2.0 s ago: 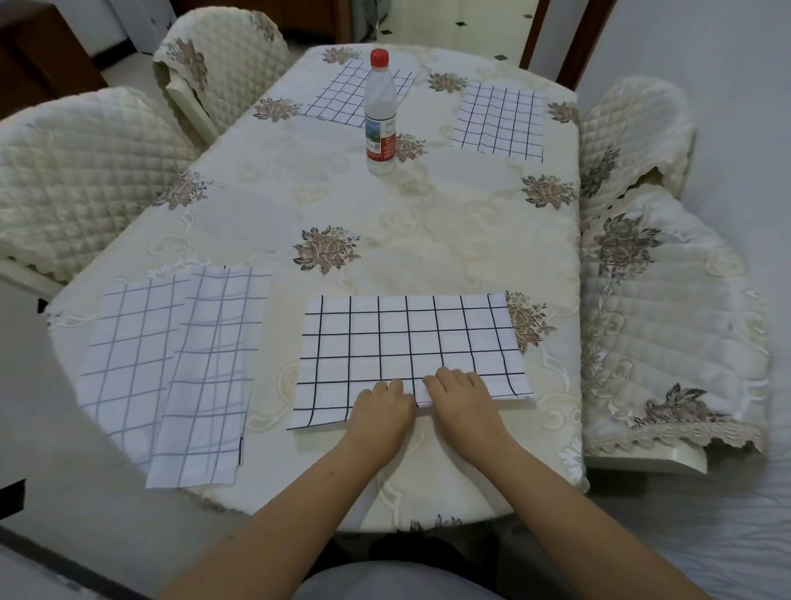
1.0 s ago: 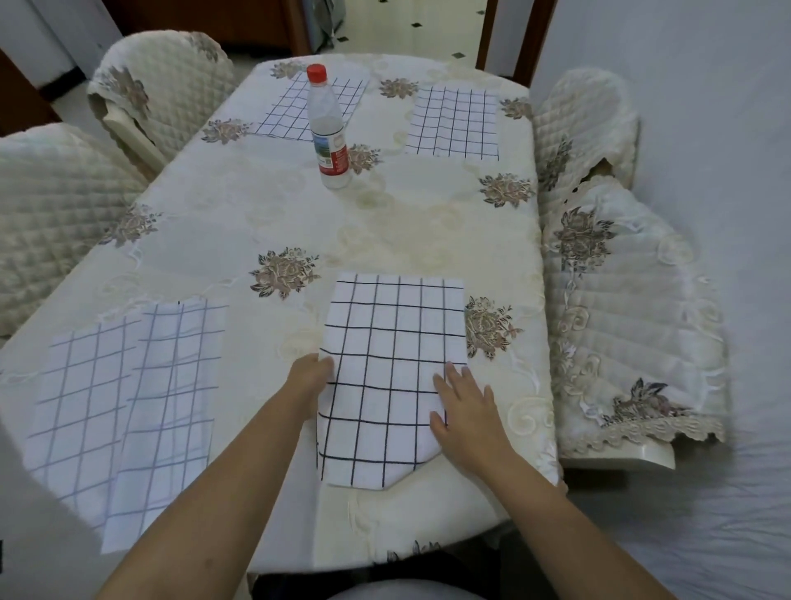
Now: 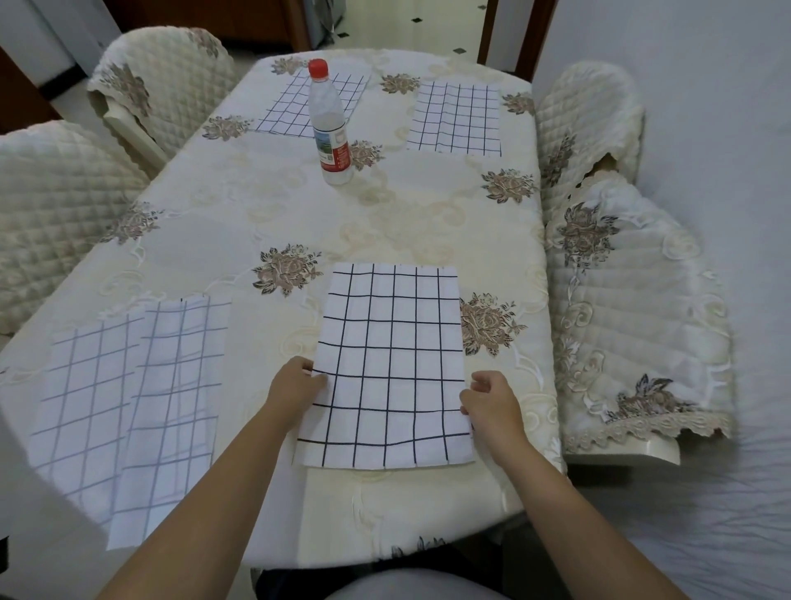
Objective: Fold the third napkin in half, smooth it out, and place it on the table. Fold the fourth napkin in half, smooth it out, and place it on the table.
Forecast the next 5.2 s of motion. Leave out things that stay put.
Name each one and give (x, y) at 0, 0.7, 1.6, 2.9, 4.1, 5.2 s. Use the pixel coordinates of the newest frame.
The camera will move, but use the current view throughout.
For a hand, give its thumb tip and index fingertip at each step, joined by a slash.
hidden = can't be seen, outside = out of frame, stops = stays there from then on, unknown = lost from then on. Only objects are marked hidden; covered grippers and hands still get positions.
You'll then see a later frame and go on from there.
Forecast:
left hand: (324, 372)/(317, 366) (343, 405)/(332, 371) (338, 317)/(331, 297) (334, 367)/(331, 343) (280, 435)/(288, 411) (176, 445)/(172, 428)
right hand: (463, 392)/(470, 376) (395, 425)/(396, 385) (435, 316)/(440, 299) (435, 366)/(437, 338) (345, 414)/(345, 398) (170, 451)/(158, 464)

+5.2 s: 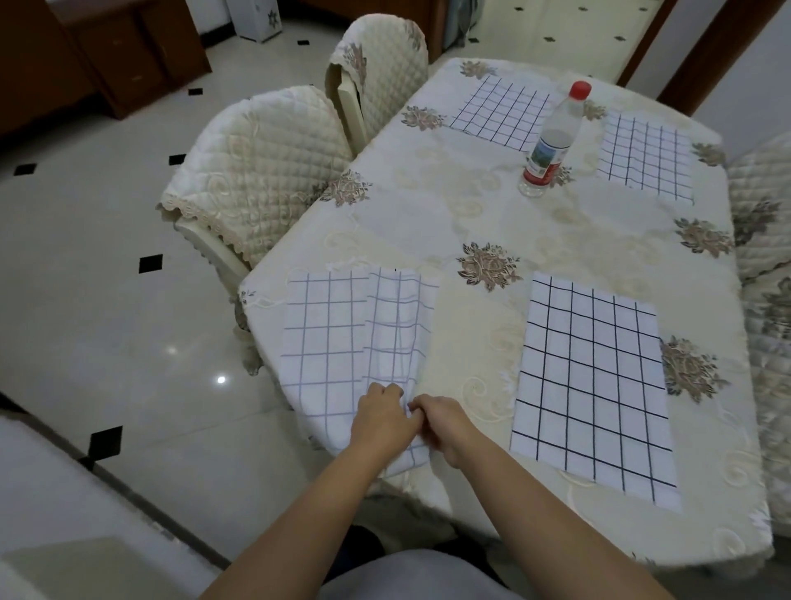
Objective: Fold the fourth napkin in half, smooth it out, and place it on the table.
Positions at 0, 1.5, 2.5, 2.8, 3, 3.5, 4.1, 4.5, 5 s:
white napkin with black grid: (361, 356) (362, 370) (405, 269) (456, 258) (474, 262) (422, 281) (347, 196) (403, 265) (404, 267)
left hand: (419, 402)/(401, 386) (304, 401)/(300, 408) (380, 246)/(388, 251) (451, 185)/(481, 198) (437, 202)/(459, 219) (374, 254)/(387, 260) (370, 146)/(385, 137) (358, 258)/(372, 256) (347, 248)/(333, 234)
right hand: (414, 406)/(415, 415) (411, 381)/(427, 370) (416, 233)/(409, 230) (443, 200)/(443, 208) (417, 227)/(424, 227) (366, 252)/(374, 251) (387, 161)/(380, 138) (431, 293)/(430, 289) (438, 287)/(445, 283)

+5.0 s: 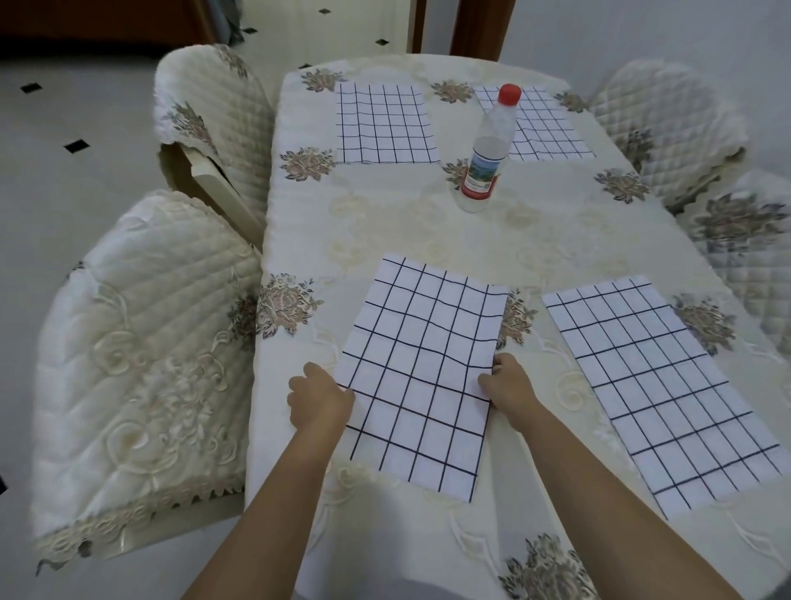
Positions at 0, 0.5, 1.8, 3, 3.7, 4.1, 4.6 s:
white napkin with black grid: (423, 369) (422, 379) (421, 395) stops
left hand: (349, 389)/(314, 378) (358, 418)/(347, 424) (344, 388)/(330, 384) (352, 299)/(341, 284) (347, 298)/(335, 278) (407, 322)/(405, 309) (334, 310)/(322, 297)
right hand: (481, 377)/(483, 367) (479, 389)/(484, 373) (490, 376)/(498, 355) (471, 297)/(476, 276) (477, 305)/(479, 287) (408, 302)/(403, 281) (469, 301)/(476, 282)

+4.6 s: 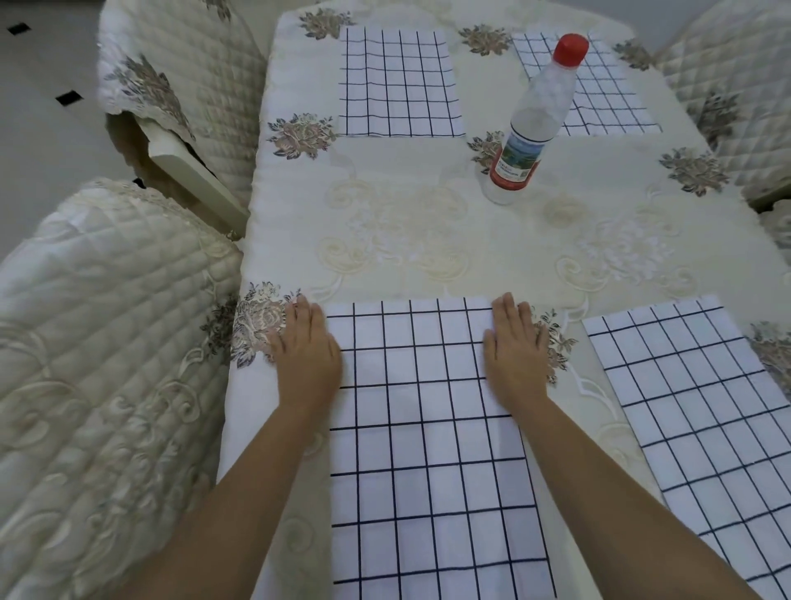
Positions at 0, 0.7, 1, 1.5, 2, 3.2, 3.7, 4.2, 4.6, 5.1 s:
white napkin with black grid: (430, 443) (430, 443) (430, 443) (430, 443) (430, 443) (423, 443) (424, 444) (423, 398) stops
left hand: (324, 334)/(312, 311) (334, 400)/(329, 369) (411, 448)/(403, 411) (377, 488)/(385, 445) (343, 508)/(338, 462) outside/(365, 498) (398, 595)/(364, 491) (396, 532)/(368, 446) (396, 535)/(367, 446) (374, 499)/(367, 441)
right hand: (492, 328)/(502, 298) (508, 393)/(512, 358) (440, 444)/(438, 406) (477, 472)/(476, 430) (520, 510)/(522, 449) (509, 497)/(538, 533) (521, 496)/(536, 528) (519, 444)/(528, 468) (523, 444)/(528, 455) (523, 473)/(531, 459)

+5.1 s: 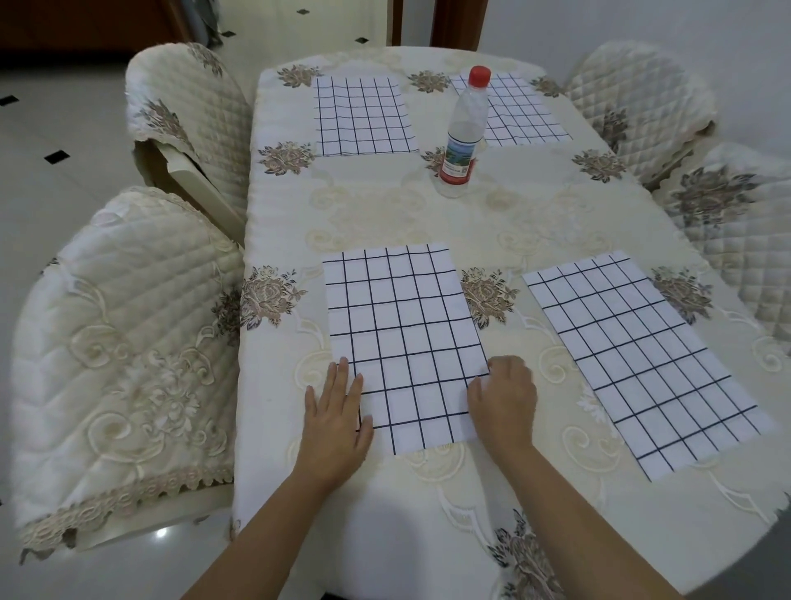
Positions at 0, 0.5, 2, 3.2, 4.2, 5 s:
left hand: (368, 413)/(359, 374) (363, 388)/(351, 362) (337, 269)/(325, 250) (325, 363)/(314, 340) (513, 383)/(509, 371) (598, 361)/(603, 359)
right hand: (483, 380)/(489, 373) (467, 382)/(471, 348) (431, 263)/(437, 247) (500, 358)/(502, 330) (593, 380)/(573, 371) (703, 352)/(731, 359)

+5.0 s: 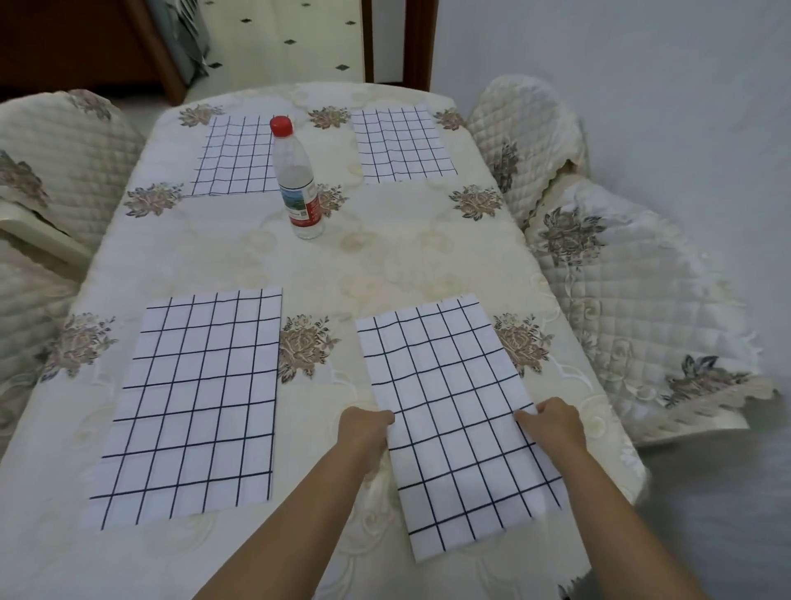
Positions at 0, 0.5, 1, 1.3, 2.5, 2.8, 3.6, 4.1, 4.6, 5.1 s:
white napkin with black grid: (455, 411) (449, 401) (443, 370) (439, 370) (429, 368) stops
left hand: (390, 422)/(378, 423) (373, 393)/(370, 381) (370, 351)/(368, 339) (368, 354)/(362, 342) (360, 361)/(350, 351) (394, 398)/(397, 376) (407, 373)/(404, 356) (375, 348)/(380, 340) (368, 301)/(357, 280) (378, 299)/(371, 280)
right hand: (518, 412)/(537, 421) (511, 384)/(518, 375) (505, 356)/(507, 356) (504, 357)/(504, 357) (499, 362)/(510, 356) (424, 396)/(428, 369) (406, 379)/(407, 350) (444, 341)/(449, 326) (447, 304)/(454, 285) (418, 294)/(423, 277)

